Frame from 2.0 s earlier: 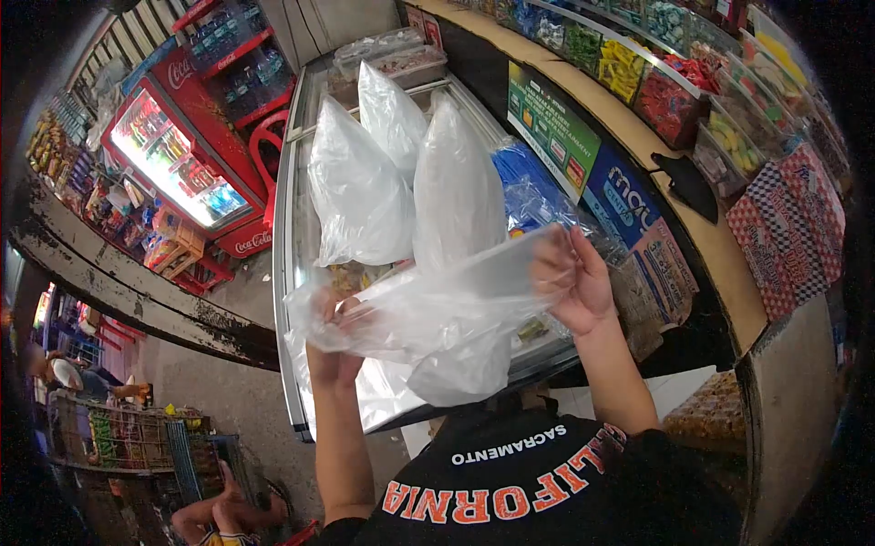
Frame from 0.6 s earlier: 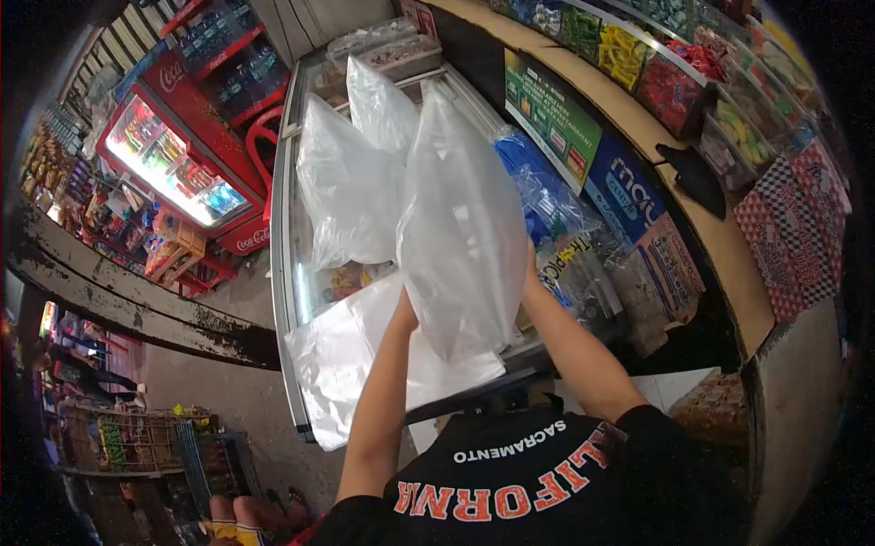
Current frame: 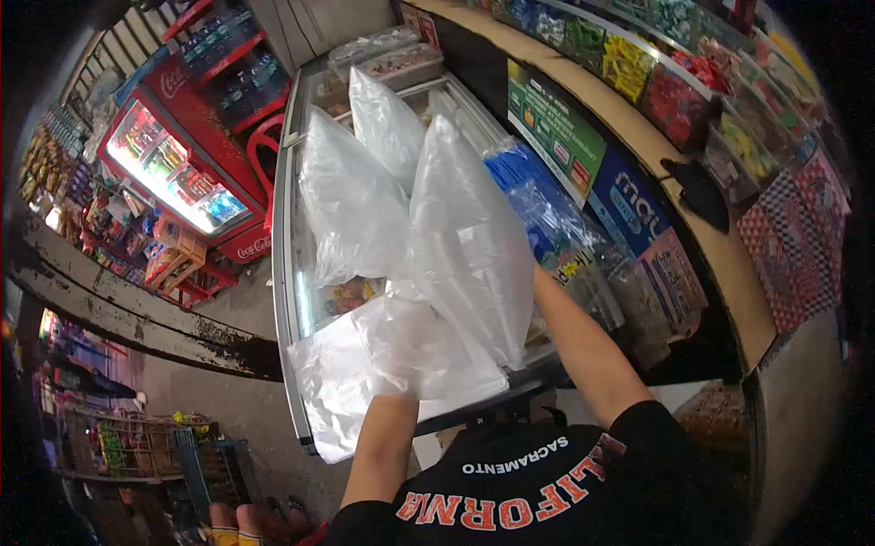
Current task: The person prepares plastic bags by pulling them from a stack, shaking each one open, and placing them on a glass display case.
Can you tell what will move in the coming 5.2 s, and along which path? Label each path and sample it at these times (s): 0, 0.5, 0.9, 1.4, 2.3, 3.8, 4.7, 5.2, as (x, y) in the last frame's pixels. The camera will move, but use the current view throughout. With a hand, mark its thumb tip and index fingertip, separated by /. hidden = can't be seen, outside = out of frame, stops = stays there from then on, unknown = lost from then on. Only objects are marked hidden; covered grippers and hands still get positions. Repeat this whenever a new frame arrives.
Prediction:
translucent plastic bag: (472, 246) (471, 238) (455, 219) (461, 211) (463, 231) (463, 231) hidden hidden
translucent plastic bag: (417, 341) (407, 346) (301, 299) (375, 340) (457, 409) (471, 395) (446, 197) (467, 248)
left hand: (418, 316)/(410, 298) (330, 328)/(326, 309) (402, 199)/(379, 178) (488, 288)/(431, 256) (433, 363)/(445, 365) (384, 330)/(402, 350) (383, 231)/(390, 216) (445, 305)/(444, 284)
right hand: (488, 247)/(490, 246) (541, 205)/(536, 195) (434, 255)/(476, 139) (468, 293)/(511, 233) (470, 377)/(467, 356) (489, 341)/(474, 342) (516, 186)/(517, 167) (510, 255)/(498, 251)

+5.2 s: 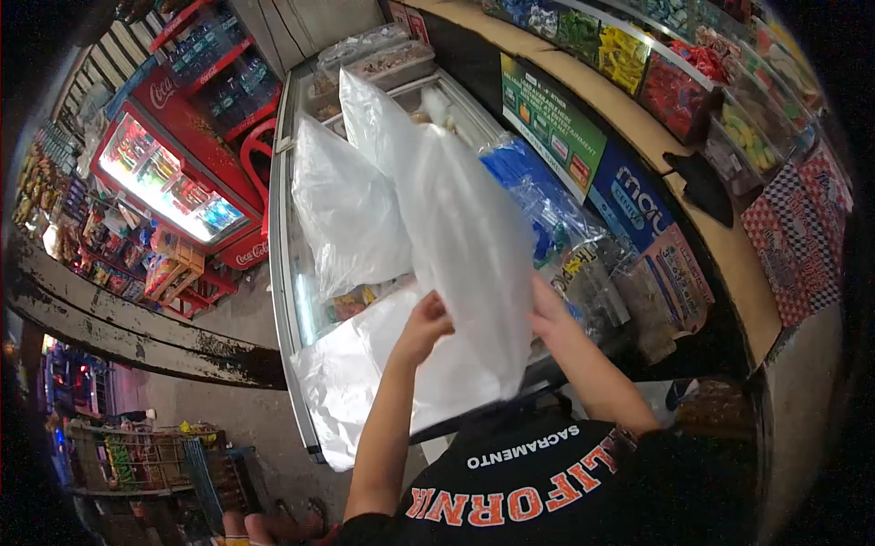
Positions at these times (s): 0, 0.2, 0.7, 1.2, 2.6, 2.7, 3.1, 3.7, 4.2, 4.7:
translucent plastic bag: (468, 253) (472, 252) (479, 249) (479, 232) (470, 241) stops
translucent plastic bag: hidden hidden hidden hidden hidden hidden (407, 367) (421, 374) (409, 379) (369, 414)
left hand: (448, 310)/(446, 289) (444, 302)/(443, 288) (427, 296)/(430, 282) (424, 221)/(425, 213) (503, 308)/(426, 260) (497, 316)/(431, 264) (477, 387)/(473, 368) (384, 370)/(387, 363) (358, 356)/(367, 351) (329, 406)/(338, 388)
right hand: (512, 256)/(499, 252) (511, 253)/(505, 256) (504, 245)/(496, 248) (484, 214)/(478, 221) (470, 313)/(516, 247) (470, 313)/(515, 243) (540, 321)/(555, 277) (499, 373)/(485, 344) (460, 407)/(450, 380) (394, 400)/(398, 375)

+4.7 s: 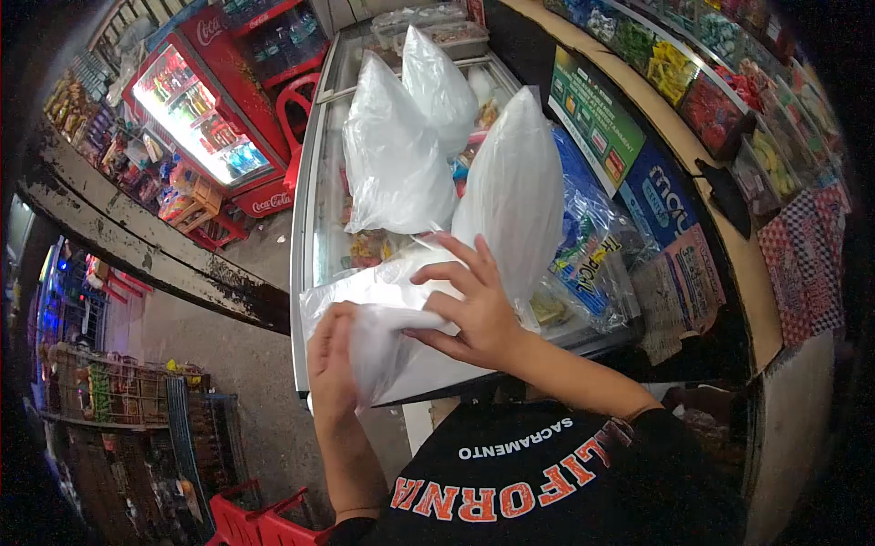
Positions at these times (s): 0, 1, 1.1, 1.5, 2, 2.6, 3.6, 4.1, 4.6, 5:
translucent plastic bag: (390, 341) (486, 309) (490, 304) (490, 305) (494, 301) (497, 318) (531, 329) (538, 182) (522, 215) (504, 223)
left hand: (352, 322)/(365, 306) (460, 274)/(484, 262) (442, 269)/(466, 259) (470, 272)/(480, 255) (480, 295)/(471, 269) (473, 301)/(476, 278) (434, 354)/(433, 336) (449, 216)/(464, 198) (486, 279)/(489, 260) (461, 231)/(463, 219)
right hand: (421, 327)/(432, 300) (529, 263)/(519, 266) (541, 252)/(530, 252) (502, 282)/(501, 265) (532, 261)/(533, 254) (526, 276)/(522, 277) (658, 223)/(634, 232) (581, 190)/(555, 180) (557, 253)/(552, 244) (549, 217)/(547, 206)

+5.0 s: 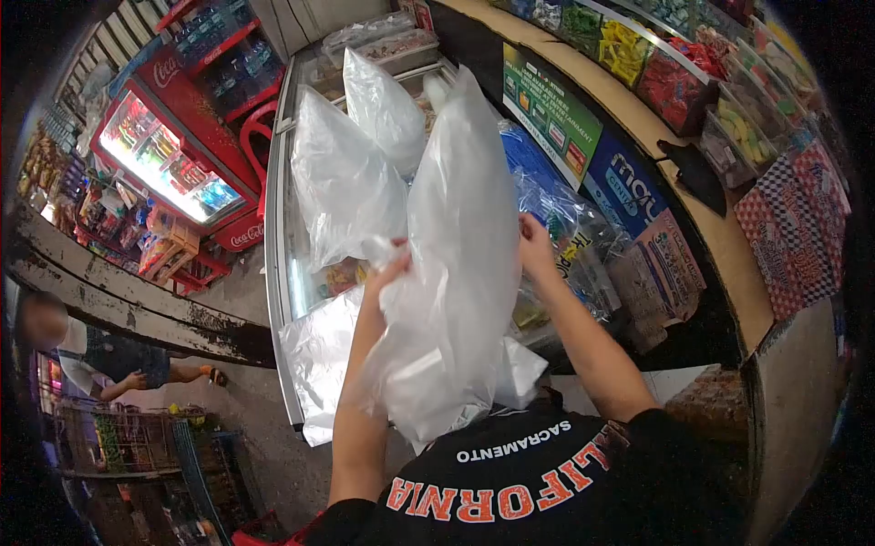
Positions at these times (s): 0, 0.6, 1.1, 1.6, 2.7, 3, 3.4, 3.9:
translucent plastic bag: (462, 239) (465, 244) (450, 158) (463, 204) stops
translucent plastic bag: hidden hidden (435, 327) (459, 354) (447, 344) (456, 347) (447, 347) (458, 340)
left hand: (419, 254)/(421, 240) (401, 258)/(405, 251) (467, 202)/(400, 138) (456, 294)/(422, 269) (412, 293)/(402, 286) (435, 320)/(426, 305) (401, 356)/(403, 328) (416, 306)/(417, 294)
right hand: (510, 224)/(508, 213) (505, 217)/(506, 212) (435, 234)/(485, 125) (486, 296)/(525, 228) (523, 401)/(503, 356) (471, 331)/(453, 279) (463, 305)/(461, 299) (484, 288)/(473, 296)

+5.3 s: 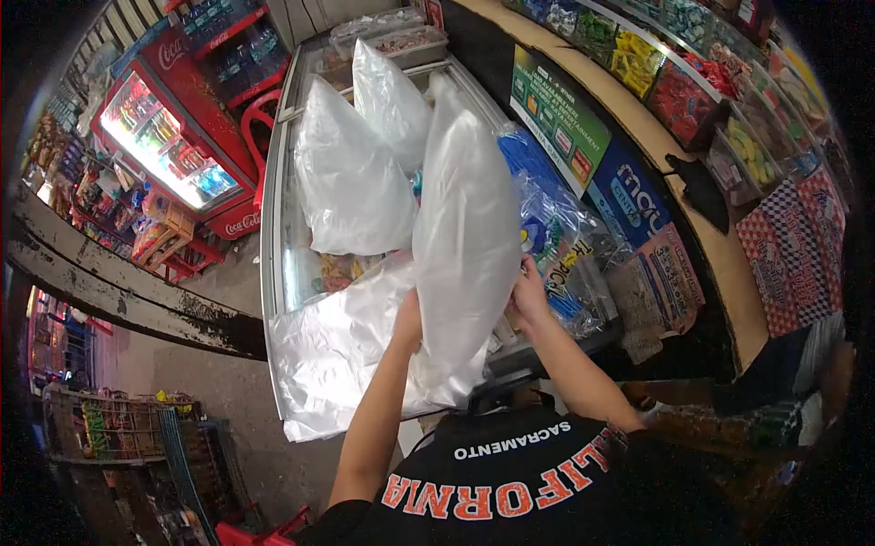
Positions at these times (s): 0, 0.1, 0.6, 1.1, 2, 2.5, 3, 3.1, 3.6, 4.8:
translucent plastic bag: (465, 246) (472, 237) (480, 234) (481, 230) (481, 230) (481, 230) (481, 230) (481, 230) (481, 230) hidden
translucent plastic bag: hidden hidden hidden (397, 336) (427, 384) (443, 387) (463, 368) (485, 351) (458, 389) (440, 230)
left hand: (446, 298)/(445, 285) (441, 291)/(439, 283) (430, 224)/(420, 220) (347, 296)/(377, 286) (407, 370)/(402, 358) (394, 346)/(391, 332) (367, 428)/(375, 399) (350, 431)/(342, 409) (478, 355)/(469, 331) (368, 295)/(380, 259)
right hand: (508, 259)/(509, 250) (512, 253)/(513, 246) (494, 214)/(489, 214) (583, 203)/(578, 172) (449, 345)/(441, 333) (458, 355)/(457, 343) (536, 287)/(524, 283) (600, 244)/(586, 246) (464, 322)/(469, 326) (605, 150)/(576, 138)

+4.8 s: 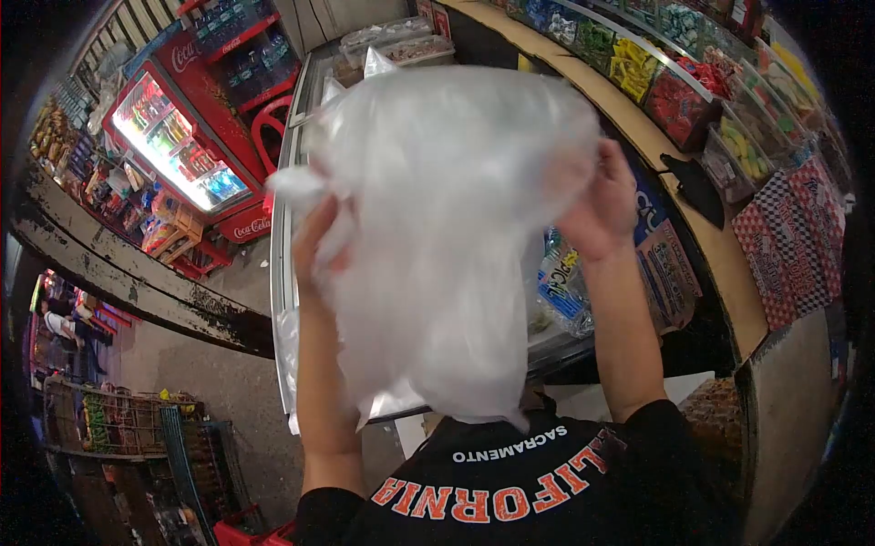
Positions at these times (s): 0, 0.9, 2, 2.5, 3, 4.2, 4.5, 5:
translucent plastic bag: (444, 218) (475, 207) (485, 222) (487, 193) (472, 175) (469, 188) (469, 188) hidden
translucent plastic bag: hidden (476, 357) (452, 329) (420, 283) (389, 281) (460, 345) (474, 335) (464, 225)
left hand: (377, 280)/(389, 249) (445, 276)/(441, 264) (432, 233)/(431, 236) (408, 180)/(401, 162) (490, 238)/(441, 191) (409, 325)/(420, 297) (377, 360)/(392, 326) (330, 237)/(355, 211)
right hand: (595, 145)/(567, 134) (513, 255)/(512, 243) (499, 223)/(499, 230) (509, 135)/(509, 105) (467, 244)/(520, 177) (494, 279)/(481, 282) (582, 225)/(571, 239) (611, 125)/(589, 118)

